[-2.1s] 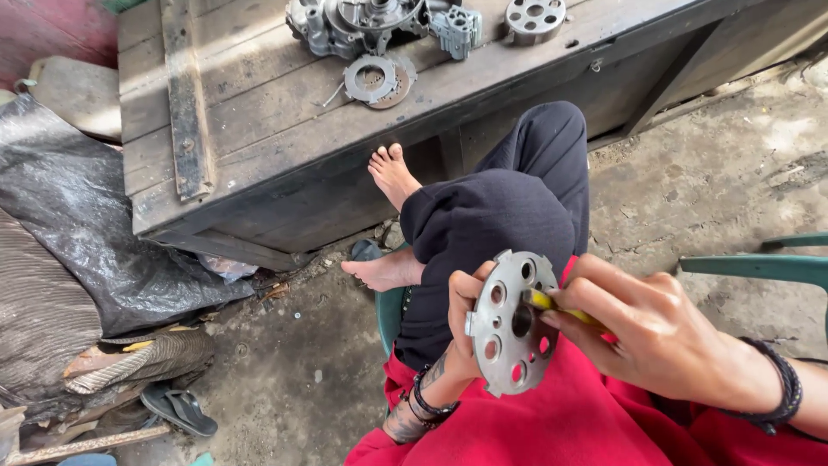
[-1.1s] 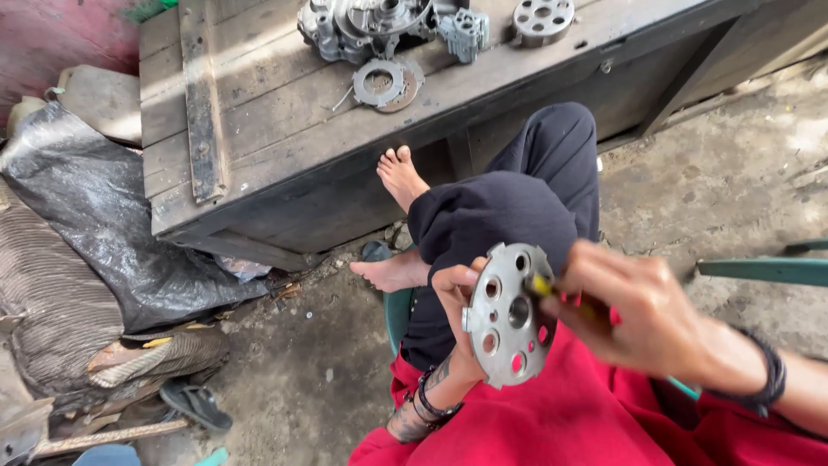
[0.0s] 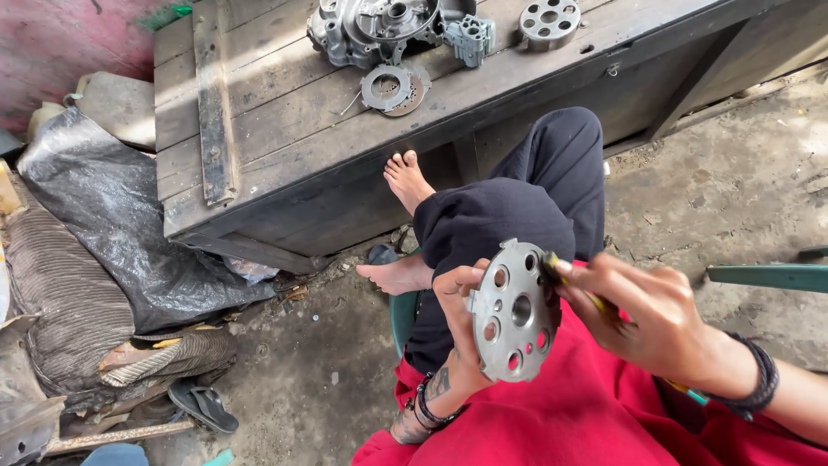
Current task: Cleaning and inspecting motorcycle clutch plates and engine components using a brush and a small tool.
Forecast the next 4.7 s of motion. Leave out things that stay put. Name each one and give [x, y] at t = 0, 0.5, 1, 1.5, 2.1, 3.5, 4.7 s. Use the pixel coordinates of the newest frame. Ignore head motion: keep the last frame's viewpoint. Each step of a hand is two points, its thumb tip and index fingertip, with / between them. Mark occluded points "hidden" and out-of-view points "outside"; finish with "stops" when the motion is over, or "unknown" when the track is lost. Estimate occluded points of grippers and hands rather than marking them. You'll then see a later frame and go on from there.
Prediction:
round metal clutch hub plate with holes: [516, 311] [530, 314] [532, 317] [528, 316] [504, 329] stops
yellow-handled brush: [600, 304] [606, 303] [597, 306] [579, 290] [570, 370] [552, 344] [559, 343]
left hand: [519, 330]/[481, 284] [523, 309]/[500, 263] [531, 314]/[504, 263] [530, 314]/[509, 271] [508, 304]/[517, 265] [485, 284]/[530, 288] [463, 288]/[518, 258]
right hand: [566, 290]/[561, 269] [573, 285]/[570, 268] [555, 296]/[557, 269] [547, 294]/[547, 272] [567, 374]/[518, 358] [550, 353]/[510, 336] [561, 335]/[523, 346]

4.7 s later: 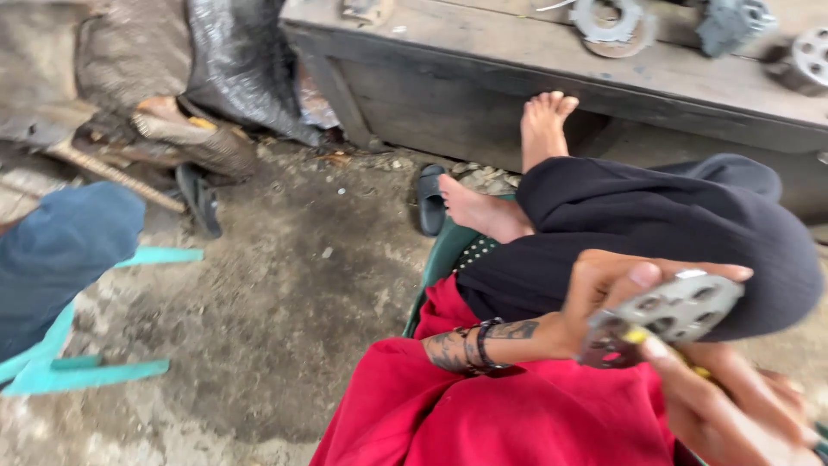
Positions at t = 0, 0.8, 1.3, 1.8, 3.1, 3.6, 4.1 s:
round metal clutch hub plate with holes: [662, 317] [603, 258] [605, 251] outside [589, 53] [608, 39] [600, 44]
yellow-handled brush: [686, 365] [642, 333] [625, 347] outside outside outside outside
left hand: [653, 259]/[723, 266] [559, 268]/[648, 236] [575, 224]/[619, 190] [618, 98]/[653, 97] [582, 18]/[566, 48] outside/[601, 21] outside/[605, 15]
right hand: [687, 359]/[642, 344] [631, 355]/[597, 320] [636, 365]/[607, 331] outside outside unknown

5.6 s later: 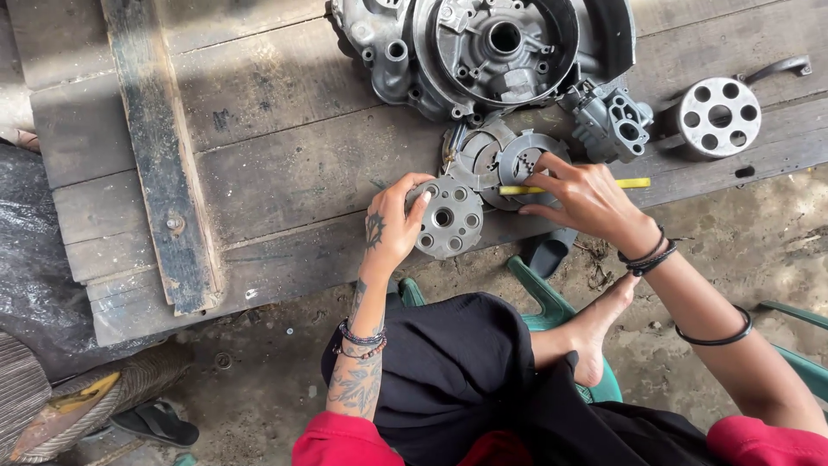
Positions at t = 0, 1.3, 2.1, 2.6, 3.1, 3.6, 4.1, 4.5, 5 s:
round metal clutch hub plate with holes: [444, 217] [487, 226] stops
yellow-handled brush: [569, 186] [569, 170] [568, 161] [542, 208] [563, 176] [553, 191] [552, 231] [548, 229] [560, 242]
tabbed steel clutch ring: [533, 164] [543, 149] stops
left hand: [424, 193]/[433, 181] [479, 189]/[477, 196] stops
right hand: [524, 211]/[532, 188] [524, 207]/[524, 209] [520, 200]/[525, 202] [502, 250]/[506, 250] [517, 214]/[519, 216] [507, 223]/[516, 225] [501, 257]/[516, 258] [495, 250]/[509, 250] [510, 262]/[519, 264]

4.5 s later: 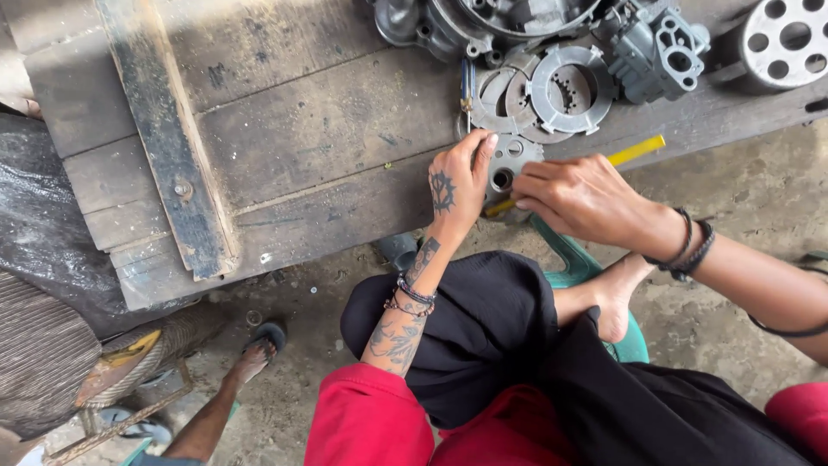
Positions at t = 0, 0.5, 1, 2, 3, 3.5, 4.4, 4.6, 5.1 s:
yellow-handled brush: [576, 176] [588, 190] [575, 187] [580, 201] [519, 212] [518, 197] [546, 72] stops
small blue-handled screwdriver: [466, 97] [466, 97] [466, 97] [466, 97] [466, 97] [466, 97] [444, 111] [440, 108] [426, 115]
left hand: [496, 138]/[496, 141] [494, 138]/[496, 140] [491, 139]/[494, 144] [471, 138]/[451, 180] [480, 166]/[482, 161] [483, 180]/[488, 184] [473, 191]/[472, 181] [475, 192]/[462, 171] [480, 189]/[467, 171]
right hand: [515, 202]/[530, 202] [532, 215]/[543, 216] [520, 213]/[529, 213] [545, 171]/[532, 144] [501, 182]/[489, 162] [503, 181]/[493, 162] [483, 90]/[447, 77] [466, 97]/[467, 95] [450, 84]/[441, 95]

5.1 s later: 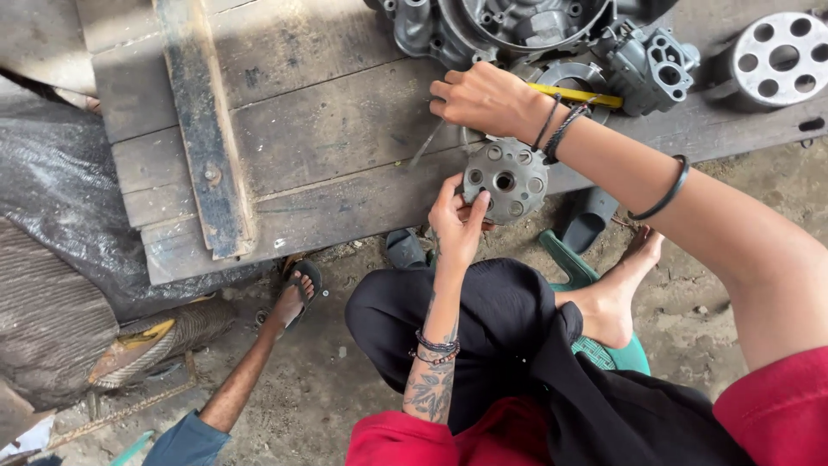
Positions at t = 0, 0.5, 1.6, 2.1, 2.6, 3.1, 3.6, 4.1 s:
small blue-handled screwdriver: [440, 126] [496, 98] [503, 201] [541, 142] [541, 136] [529, 134] [559, 154] hidden
left hand: [485, 194]/[474, 179] [480, 194]/[476, 172] [459, 199]/[468, 195] [477, 195]/[464, 168] [484, 202]/[465, 172] [489, 198]/[465, 167] [485, 173]/[494, 131] [492, 158]/[493, 150]
right hand: [464, 99]/[454, 109] [489, 138]/[503, 124] [500, 239]/[516, 215] [521, 170]/[534, 148] [524, 164]/[527, 139] [516, 154]/[521, 138] [558, 166]/[559, 150] [552, 202]/[536, 168]

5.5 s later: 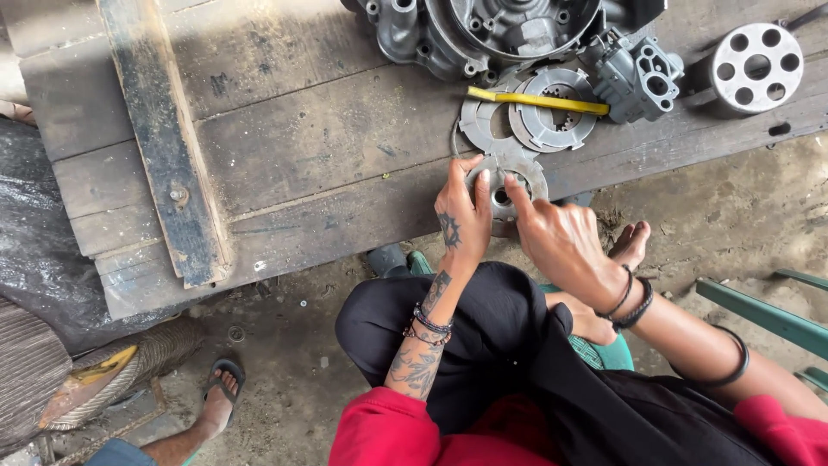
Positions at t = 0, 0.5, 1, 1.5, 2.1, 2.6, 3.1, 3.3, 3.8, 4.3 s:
round metal clutch hub plate with holes: [502, 197] [503, 196] [523, 190] [523, 190] [523, 190] hidden hidden hidden hidden hidden
small blue-handled screwdriver: hidden [555, 196] [528, 159] [474, 377] outside outside outside outside outside outside
grooved steel clutch ring: [505, 195] [504, 195] [471, 220] outside outside outside outside outside outside outside
left hand: [484, 171]/[481, 160] [486, 168]/[476, 161] [438, 185]/[455, 186] outside/[466, 428] outside outside outside outside outside outside
right hand: [533, 215]/[507, 174] [534, 200]/[536, 159] [527, 157]/[516, 150] [464, 459]/[478, 426] outside outside outside outside outside outside

